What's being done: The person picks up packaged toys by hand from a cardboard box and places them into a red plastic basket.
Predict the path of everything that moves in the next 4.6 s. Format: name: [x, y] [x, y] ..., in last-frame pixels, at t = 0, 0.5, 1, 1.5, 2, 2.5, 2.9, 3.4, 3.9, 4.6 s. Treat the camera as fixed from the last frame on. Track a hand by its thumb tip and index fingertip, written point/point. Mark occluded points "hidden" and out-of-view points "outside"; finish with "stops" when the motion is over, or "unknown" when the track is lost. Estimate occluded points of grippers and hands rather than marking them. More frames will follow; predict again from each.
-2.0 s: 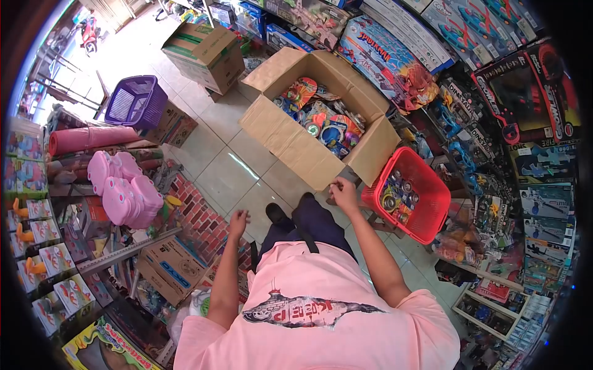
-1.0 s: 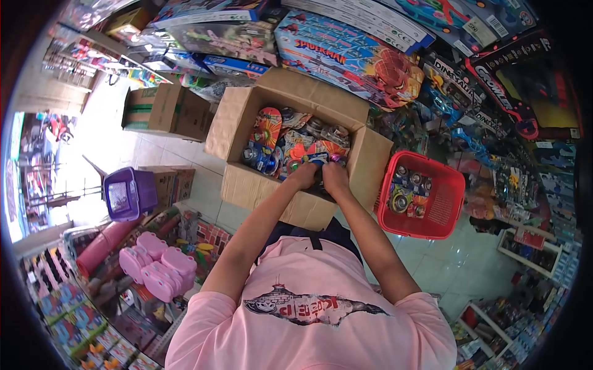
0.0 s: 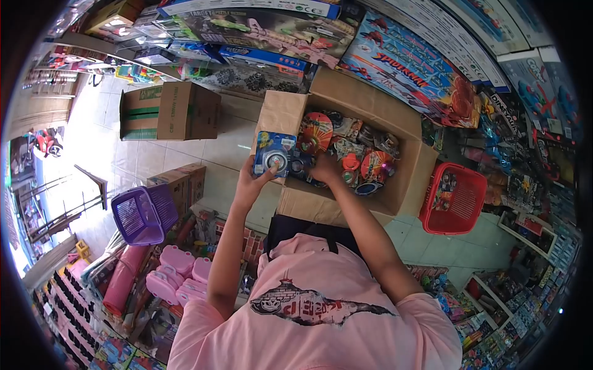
blue carded silver yo-yo pack: [275, 155] [277, 152] [347, 179] [416, 228] [425, 215] [421, 201] [423, 210] [453, 213] [442, 206] [442, 208]
blue carded silver yo-yo pack: [300, 166] [316, 164] [388, 201] [437, 249] [459, 231] [427, 202] [421, 202] hidden hidden [426, 207]
left hand: [276, 167]/[270, 158] [279, 166]/[272, 151] [347, 195]/[344, 175] [418, 239]/[412, 224] [427, 225]/[419, 210] [425, 212]/[416, 198] [428, 219]/[417, 207] [457, 219]/[445, 207] [445, 205]/[436, 200] [455, 209]/[451, 208]
right hand: [304, 168]/[317, 157] [316, 164]/[331, 149] [390, 204]/[393, 190] [438, 252]/[440, 239] [459, 235]/[461, 226] [427, 201]/[428, 198] [420, 214]/[427, 200] [435, 214]/[432, 209] [442, 202]/[443, 195] [491, 195]/[489, 193]

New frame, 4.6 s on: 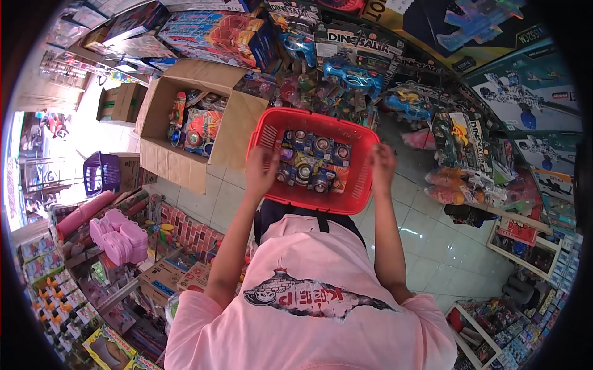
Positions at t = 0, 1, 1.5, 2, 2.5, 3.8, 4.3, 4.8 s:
green and orange yo-yo pack on pale card: [195, 131] [195, 131] [195, 131] [195, 131] [194, 131] [159, 163] [162, 191] [187, 240]
red sunburst card with green-gold yo-yo: [178, 109] [178, 109] [178, 109] [178, 109] [178, 109] [184, 109] [158, 127] [174, 202]
left hand: [276, 156]/[271, 156] [225, 239]/[228, 241] [197, 235]/[201, 237] [138, 158]/[142, 157] [174, 124]/[177, 120] [147, 161]/[149, 162] [150, 191]/[152, 191] [178, 247]/[178, 243]
right hand: [375, 146]/[372, 146] [307, 209]/[312, 210] [227, 197]/[235, 198] [188, 138]/[190, 138] [193, 115]/[197, 109] [185, 116]/[187, 117] [164, 126]/[164, 124] [178, 192]/[179, 188]

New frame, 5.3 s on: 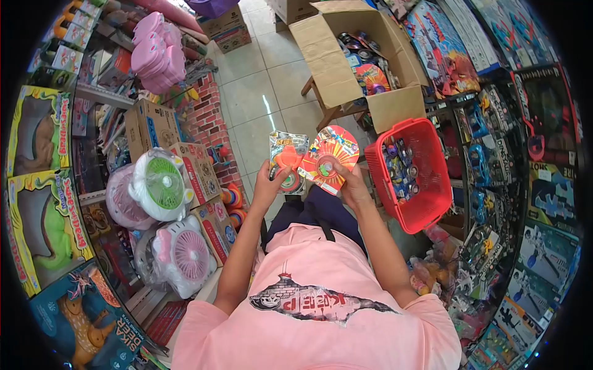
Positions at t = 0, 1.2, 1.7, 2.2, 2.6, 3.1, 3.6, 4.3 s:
green and orange yo-yo pack on pale card: [288, 162] [383, 192] [391, 199] [407, 172] [395, 173] [402, 175] stops
red sunburst card with green-gold yo-yo: [330, 158] [411, 187] [401, 194] [412, 200] stops
left hand: [290, 168]/[284, 163] [396, 197]/[387, 194] [405, 205]/[395, 200] [416, 179]/[404, 177] [403, 185]/[389, 181] [410, 199]/[401, 192] [363, 219]/[358, 215] [290, 280]/[288, 282]
right hand: [337, 165]/[333, 153] [410, 192]/[405, 186] [406, 206]/[417, 178] [425, 178]/[418, 171] [405, 179]/[407, 172] [412, 181]/[416, 170] [401, 215]/[399, 207] [367, 250]/[371, 247]

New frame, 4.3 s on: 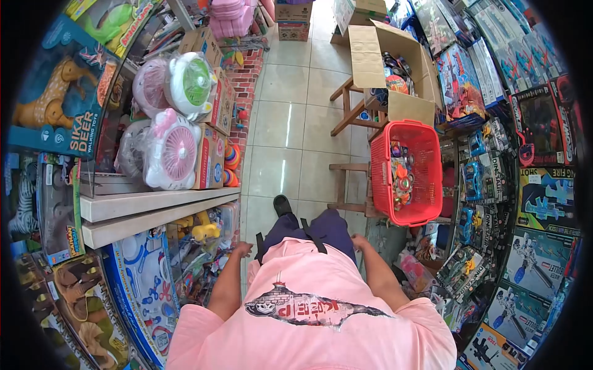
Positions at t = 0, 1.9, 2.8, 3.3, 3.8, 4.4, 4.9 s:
white carded gray yo-yo pack: hidden [405, 75] [405, 75] [402, 74] [403, 46] [380, 18] [385, 24]
red sunburst card with blue yo-yo: hidden [396, 67] [396, 67] [396, 67] [396, 67] [400, 71] [403, 50]
left hand: [255, 246]/[251, 249] [281, 64]/[281, 66] [398, 24]/[403, 25] [397, 60]/[401, 64] [406, 32]/[412, 34] [383, 11]/[385, 15] [389, 15]/[390, 20]
right hand: [344, 239]/[349, 241] [350, 128]/[349, 135] [415, 68]/[411, 71] [408, 73]/[404, 73] [413, 49]/[413, 50] [399, 64]/[398, 64] [410, 50]/[408, 51]

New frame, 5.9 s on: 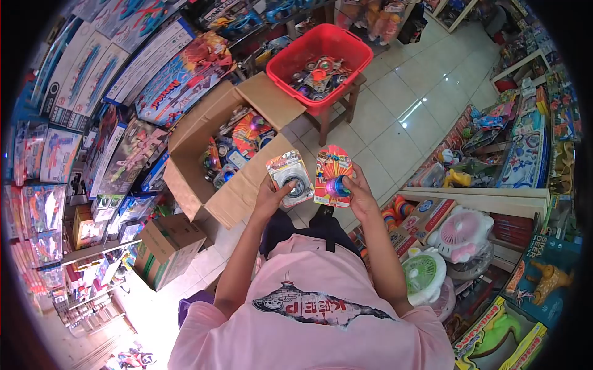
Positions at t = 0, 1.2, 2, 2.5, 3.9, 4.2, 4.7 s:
white carded gray yo-yo pack: [290, 179] [272, 100] [278, 81] [319, 72] [325, 81] stops
red sunburst card with blue yo-yo: [334, 177] [314, 63] [306, 90] stops
left hand: [293, 183]/[287, 171] [274, 98]/[268, 99] [283, 77]/[271, 83] [322, 72]/[310, 77] [337, 176]/[342, 183] [331, 183]/[336, 187] [337, 236]/[341, 236]
right hand: [344, 178]/[346, 162] [322, 68]/[326, 62] [315, 95]/[315, 84] [322, 71]/[319, 69] [361, 93]/[361, 95] [361, 110]/[362, 110] [339, 137]/[340, 137]

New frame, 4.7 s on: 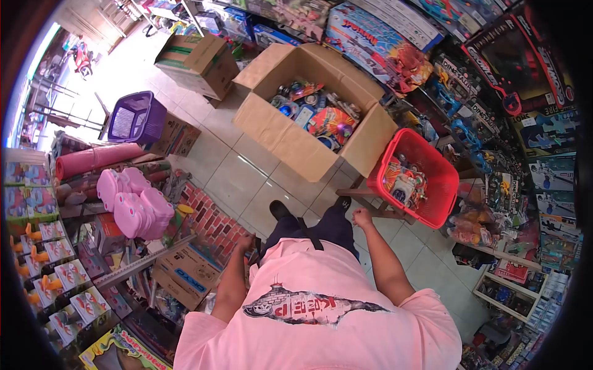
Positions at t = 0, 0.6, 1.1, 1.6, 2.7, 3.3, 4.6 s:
blue yo-yo in clear round case: [286, 110] [286, 110] [286, 110] [287, 117] [236, 66] [265, 67] [321, 188]
small silver yo-yo: hidden hidden hidden hidden [296, 86] [293, 99] [330, 243]
left hand: [255, 233]/[255, 236] [229, 188]/[231, 189] [266, 86]/[267, 86] [288, 116]/[284, 111] [233, 66]/[230, 63] [265, 64]/[271, 66] [325, 190]/[329, 186]
right hand: [352, 212]/[352, 213] [324, 134]/[319, 140] [299, 107]/[299, 111] [291, 117]/[297, 120] [283, 90]/[289, 87] [288, 95]/[298, 98] [328, 239]/[331, 238]

